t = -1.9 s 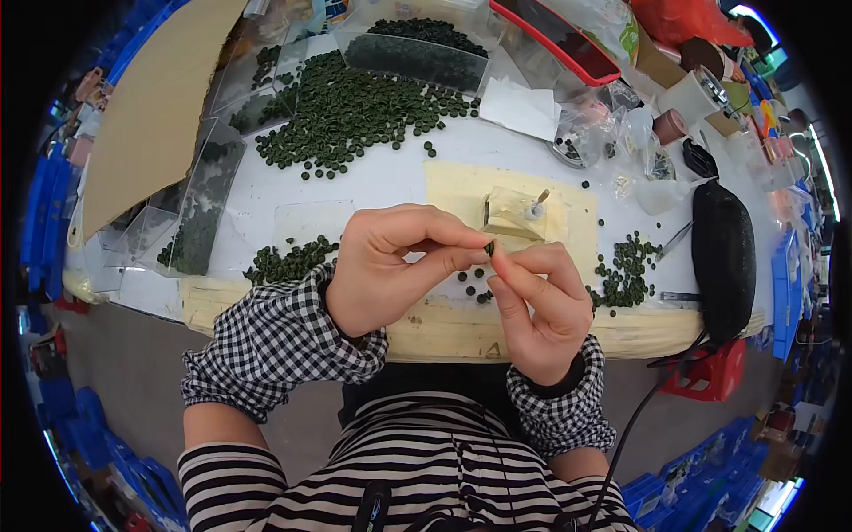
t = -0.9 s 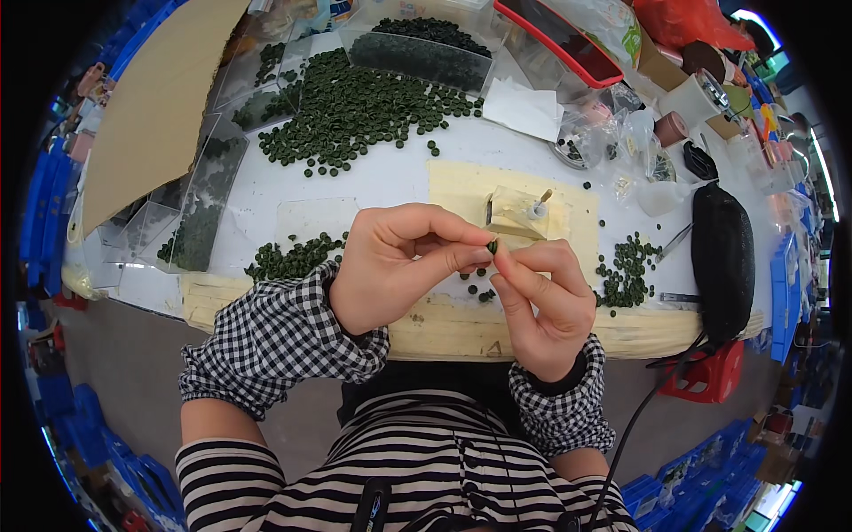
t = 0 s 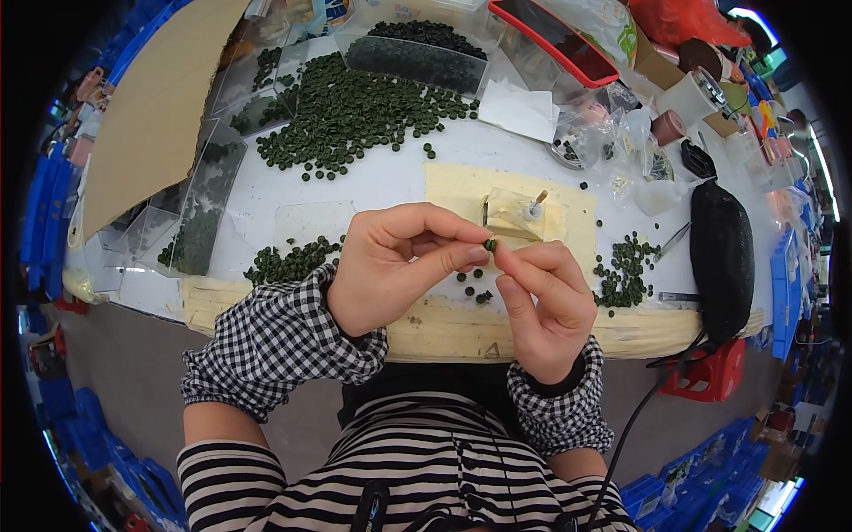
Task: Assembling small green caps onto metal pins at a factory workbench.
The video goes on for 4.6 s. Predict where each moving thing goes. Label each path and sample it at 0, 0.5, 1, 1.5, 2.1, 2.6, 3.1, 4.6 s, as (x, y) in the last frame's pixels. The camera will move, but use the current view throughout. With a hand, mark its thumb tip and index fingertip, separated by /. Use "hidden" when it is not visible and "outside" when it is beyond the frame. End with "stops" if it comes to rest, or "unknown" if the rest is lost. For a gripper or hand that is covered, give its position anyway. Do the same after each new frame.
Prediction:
small green cap: (490, 245) (490, 247) (490, 249) (489, 250) (491, 245) (492, 246) (489, 252) (492, 262)
left hand: (472, 255)/(483, 236) (470, 257)/(482, 240) (470, 258)/(484, 241) (471, 260)/(484, 239) (470, 255)/(486, 236) (469, 255)/(488, 235) (469, 260)/(486, 243) (472, 275)/(484, 256)

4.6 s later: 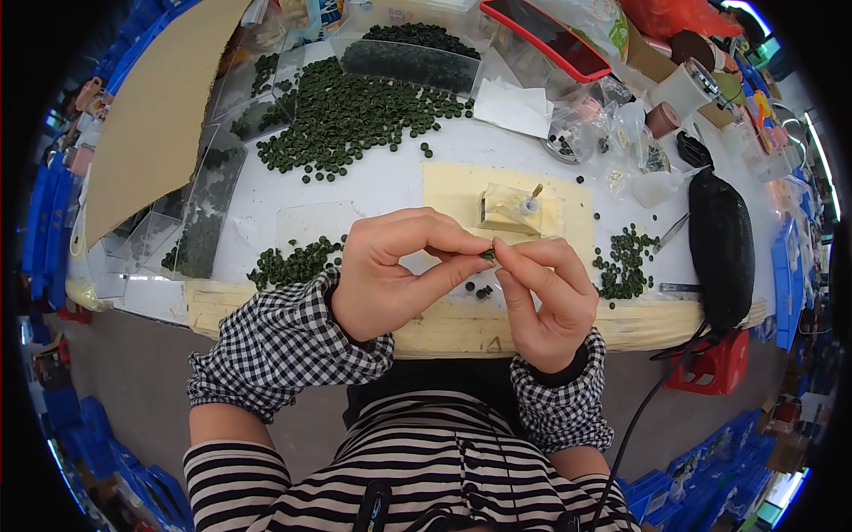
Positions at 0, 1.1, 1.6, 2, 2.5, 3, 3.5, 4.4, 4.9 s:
left hand: (469, 267)/(481, 248) (474, 263)/(485, 243) (467, 255)/(491, 232) (465, 251)/(491, 227) (467, 273)/(480, 257) (392, 194)/(405, 168) (310, 302)/(271, 232) (305, 262)/(318, 239) (288, 249)/(296, 235)

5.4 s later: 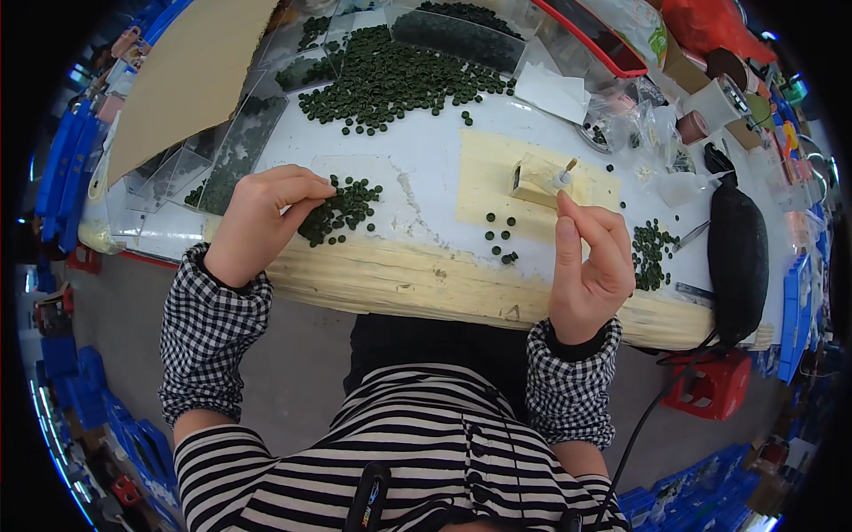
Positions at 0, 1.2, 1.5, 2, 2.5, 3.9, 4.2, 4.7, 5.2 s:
small green cap: hidden hidden hidden hidden (523, 182) (528, 201) stops
left hand: (316, 199)/(328, 188) (292, 149)/(323, 136) (471, 204)/(495, 203) (514, 173)/(537, 180) (509, 178)/(526, 177) (514, 196)/(530, 197) (510, 196)/(527, 196) (509, 195)/(523, 192) (517, 201)/(526, 199)

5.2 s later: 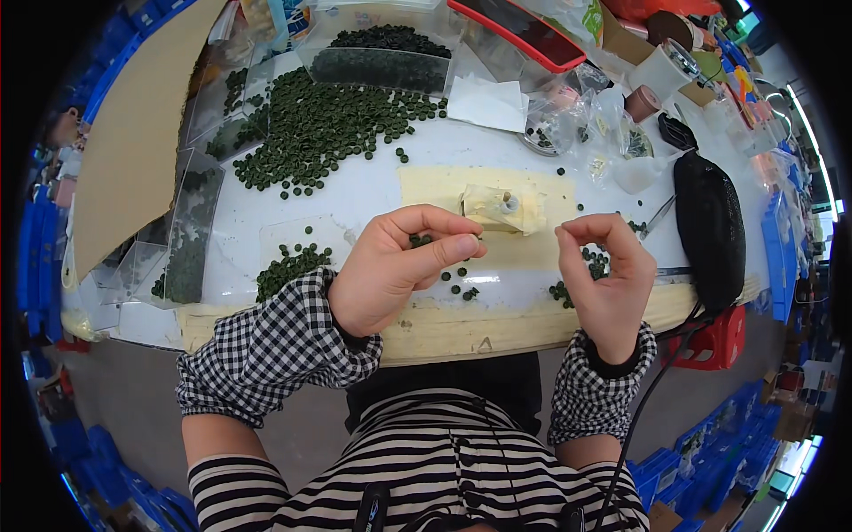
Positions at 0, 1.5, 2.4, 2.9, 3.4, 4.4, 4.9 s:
right hand: (568, 236)/(573, 229) (497, 257)/(491, 236) (497, 268)/(494, 236) (492, 268)/(490, 235) (484, 271)/(483, 237) (485, 275)/(481, 245) (483, 276)/(480, 245)

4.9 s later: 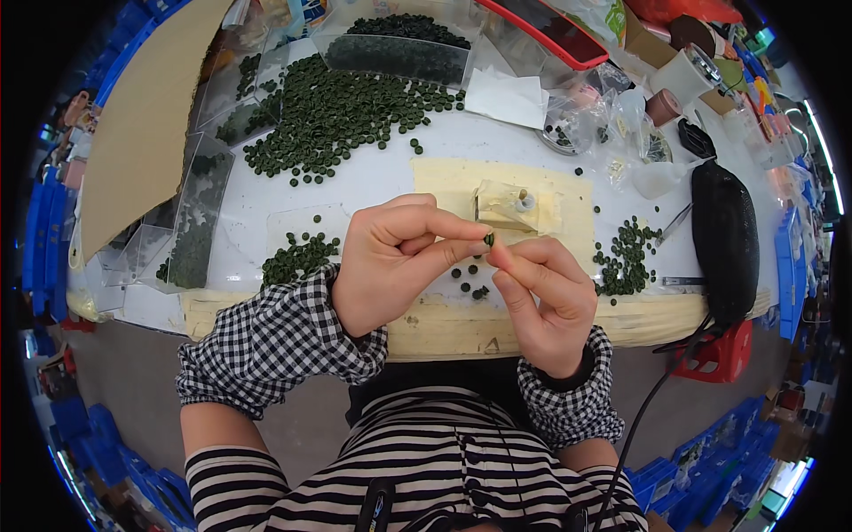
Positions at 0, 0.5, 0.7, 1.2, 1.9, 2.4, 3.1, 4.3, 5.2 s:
small green cap: (489, 239) (489, 239) (488, 239) (493, 241) (494, 240) (494, 242) (492, 247) (473, 279) (473, 279)
needle applicator with short handle: (522, 194) (522, 194) (522, 194) (522, 194) (522, 194) (522, 194) (522, 194) hidden (572, 210)
left hand: (469, 252)/(483, 229) (472, 250)/(483, 230) (472, 252)/(483, 231) (471, 253)/(484, 227) (468, 253)/(489, 225) (470, 256)/(491, 228) (473, 261)/(485, 239) (436, 186)/(467, 179) (452, 202)/(483, 206)

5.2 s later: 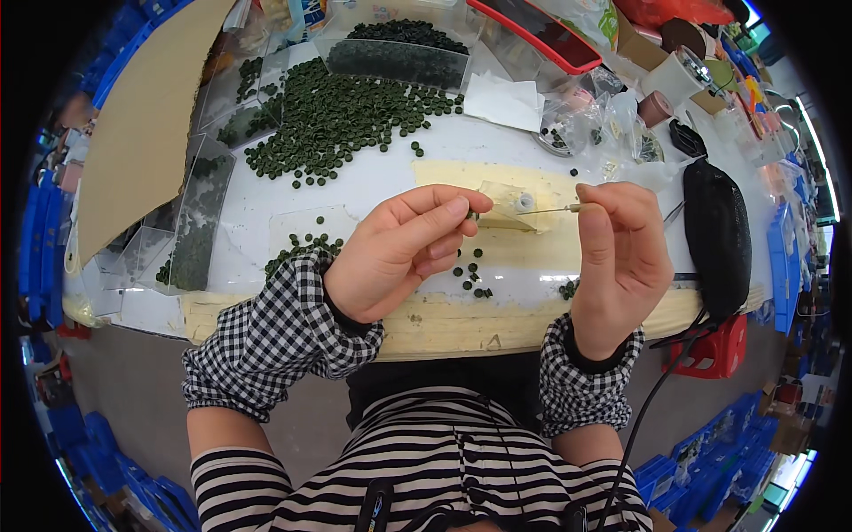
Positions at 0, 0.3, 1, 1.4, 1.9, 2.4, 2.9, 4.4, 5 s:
needle applicator with short handle: (571, 207) (560, 205) (522, 209) (546, 201) (530, 188) stops
left hand: (455, 202)/(484, 205) (457, 203)/(483, 209) (457, 204)/(484, 219) (457, 205)/(484, 215) (457, 212)/(479, 204) (455, 213)/(474, 206) (461, 221)/(479, 211) (468, 226)/(480, 218) (467, 239)/(479, 214)
right hand: (575, 209)/(584, 193) (564, 205)/(569, 191) (531, 206)/(531, 197) (555, 197)/(555, 191) (571, 201)/(582, 183) (605, 247)/(612, 246) (591, 235)/(597, 236) (489, 251)/(493, 225) (491, 258)/(494, 226)

